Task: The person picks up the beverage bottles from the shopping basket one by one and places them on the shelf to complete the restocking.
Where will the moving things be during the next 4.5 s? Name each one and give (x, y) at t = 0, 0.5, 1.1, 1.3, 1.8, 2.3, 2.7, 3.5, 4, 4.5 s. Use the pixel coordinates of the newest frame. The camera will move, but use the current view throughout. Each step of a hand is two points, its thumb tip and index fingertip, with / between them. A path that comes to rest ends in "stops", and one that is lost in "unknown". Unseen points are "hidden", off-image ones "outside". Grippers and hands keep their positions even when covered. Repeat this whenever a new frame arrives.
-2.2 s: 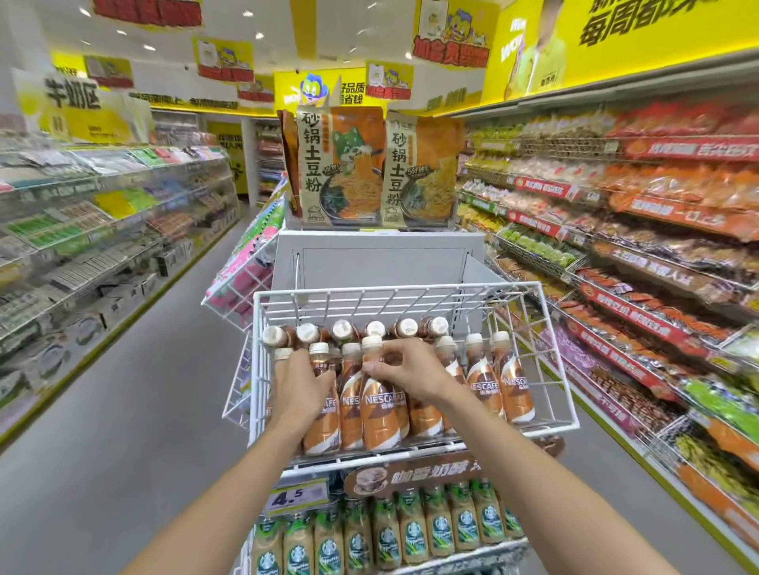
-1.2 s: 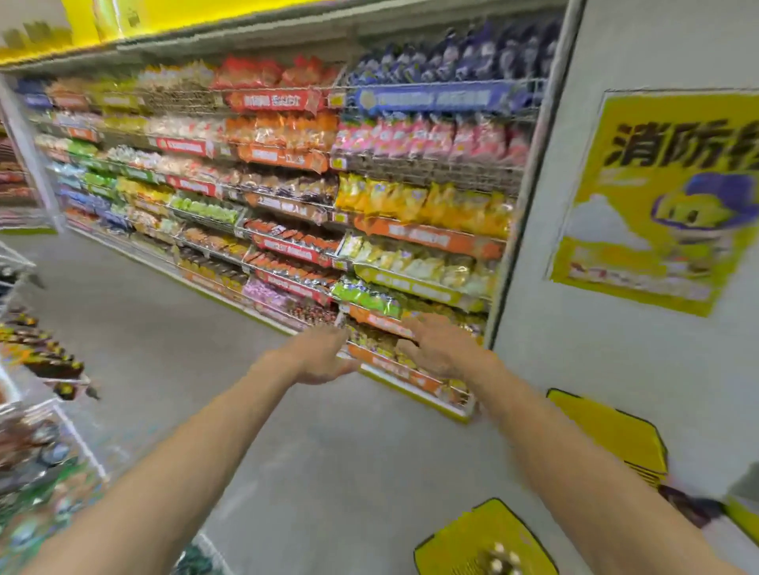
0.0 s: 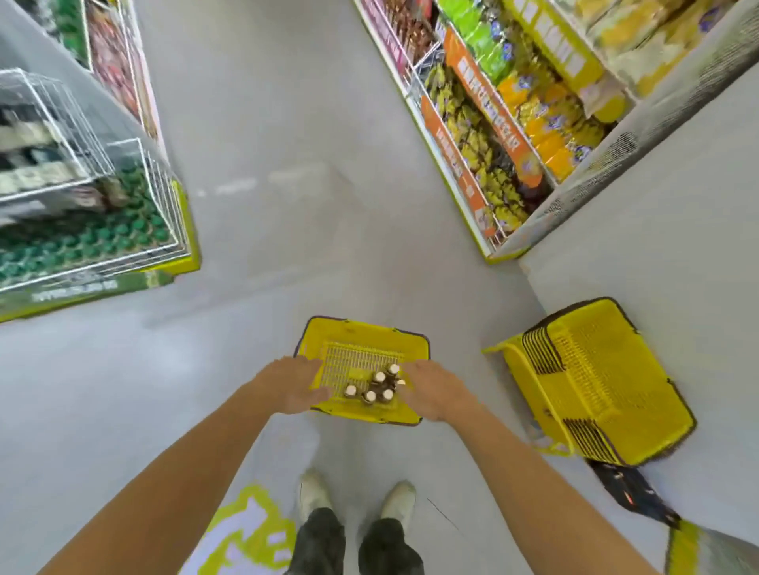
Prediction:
brown Nescafe coffee bottle: (352, 392) (352, 392) (353, 384) (348, 369) (131, 274) outside outside hidden outside outside
brown Nescafe coffee bottle: (393, 372) (393, 372) (391, 369) (389, 359) (204, 235) outside hidden hidden outside outside
left hand: (335, 388)/(313, 369) (351, 408)/(340, 392) (357, 386)/(352, 382) (349, 371)/(345, 365) (122, 278)/(141, 246) outside unknown
right hand: (398, 384)/(406, 380) (394, 401)/(399, 391) (392, 369)/(398, 361) (390, 356)/(394, 350) (208, 216)/(216, 195) unknown

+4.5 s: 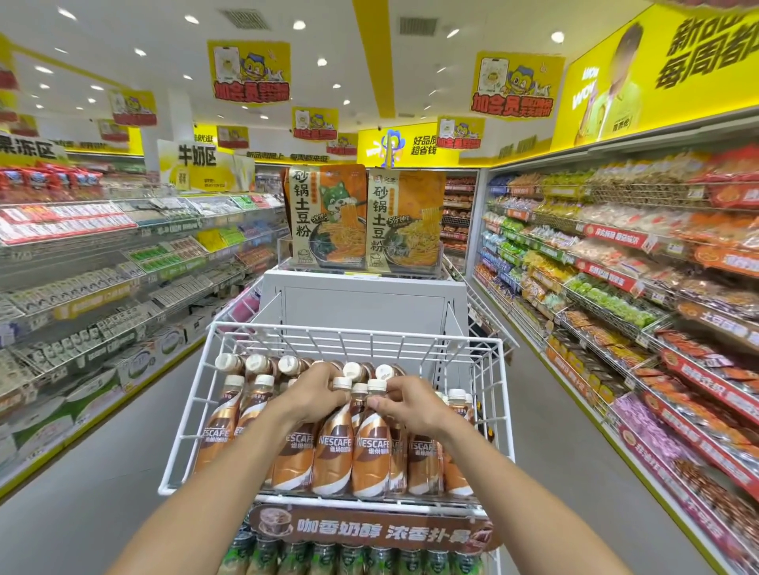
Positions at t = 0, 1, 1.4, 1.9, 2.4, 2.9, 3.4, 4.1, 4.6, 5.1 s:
left hand: (347, 396)/(344, 393) (527, 486)/(483, 448) outside unknown
right hand: (369, 400)/(384, 409) (597, 487)/(601, 446) outside unknown

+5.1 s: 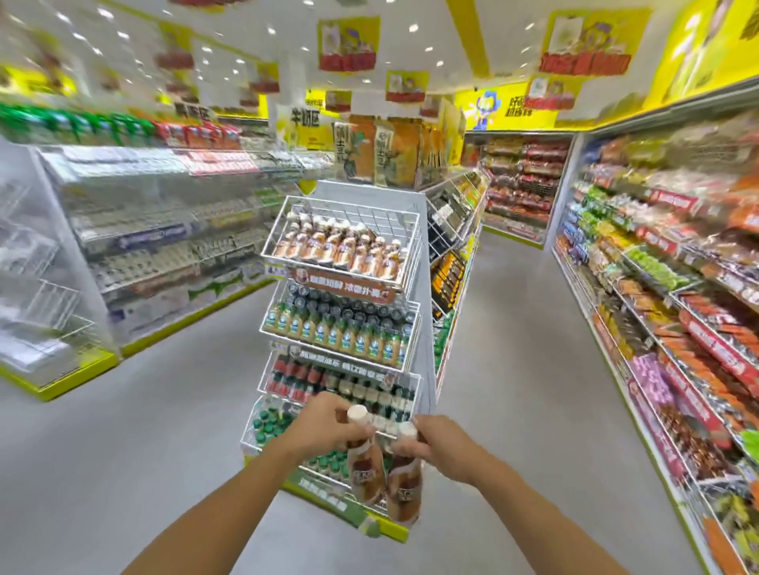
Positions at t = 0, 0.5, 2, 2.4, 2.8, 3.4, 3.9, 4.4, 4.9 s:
brown Nescafe coffee bottle: (364, 456) (279, 314) (281, 237) (280, 236) (276, 235) (276, 235) hidden hidden hidden
brown Nescafe coffee bottle: (404, 474) (305, 320) (299, 241) (301, 244) (296, 240) (296, 240) hidden hidden hidden
left hand: (376, 428)/(354, 440) (289, 293)/(269, 302) (296, 223)/(280, 215) (299, 215)/(282, 212) (295, 219)/(294, 218) (341, 292)/(352, 285) (542, 524)/(583, 492) outside outside
right hand: (391, 443)/(418, 446) (296, 294)/(312, 303) (298, 219)/(309, 222) (300, 215)/(310, 218) (304, 212)/(315, 216) (375, 296)/(401, 291) outside outside outside

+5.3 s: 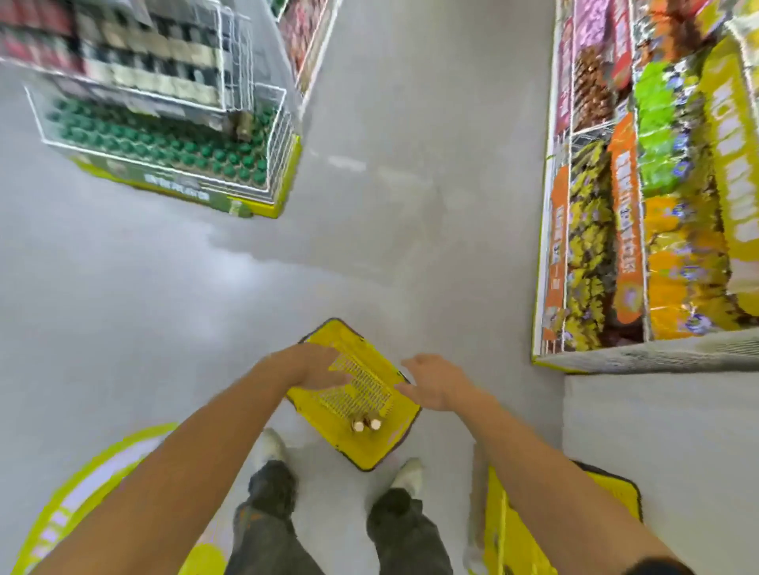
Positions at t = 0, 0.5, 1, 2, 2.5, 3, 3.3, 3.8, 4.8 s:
brown Nescafe coffee bottle: (358, 423) (358, 423) (361, 429) (290, 411) outside outside outside outside outside
brown Nescafe coffee bottle: (374, 421) (374, 421) (374, 427) (330, 411) outside hidden hidden outside outside
left hand: (348, 376)/(331, 354) (363, 463)/(347, 454) (368, 438)/(362, 428) (279, 431)/(277, 416) unknown
right hand: (400, 384)/(409, 367) (380, 450)/(381, 431) (375, 435)/(377, 423) (321, 407)/(328, 400) unknown

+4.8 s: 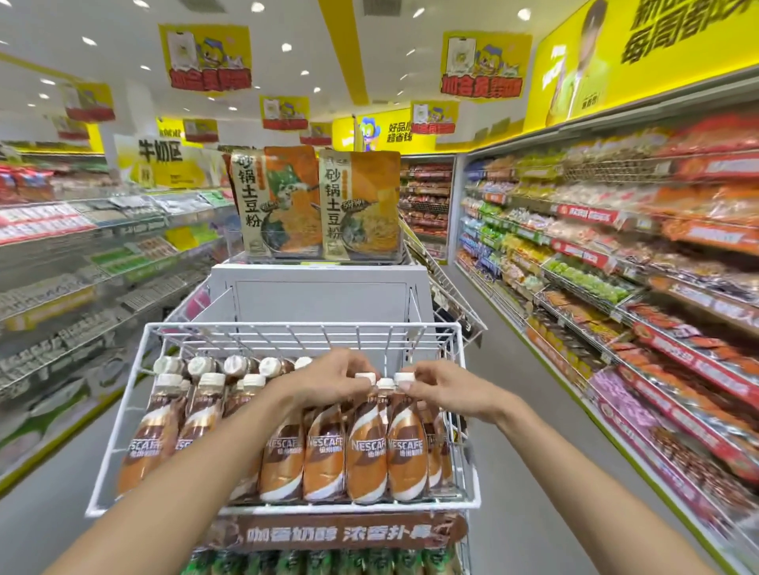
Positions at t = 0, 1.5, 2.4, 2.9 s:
brown Nescafe coffee bottle: (407, 441) (386, 453) stops
left hand: (374, 386)/(375, 389) (225, 386)/(212, 391) (228, 378)/(204, 389) (183, 383)/(172, 389)
right hand: (397, 385)/(400, 388) (310, 379)/(323, 378) (318, 380)/(328, 379) (288, 378)/(305, 387)

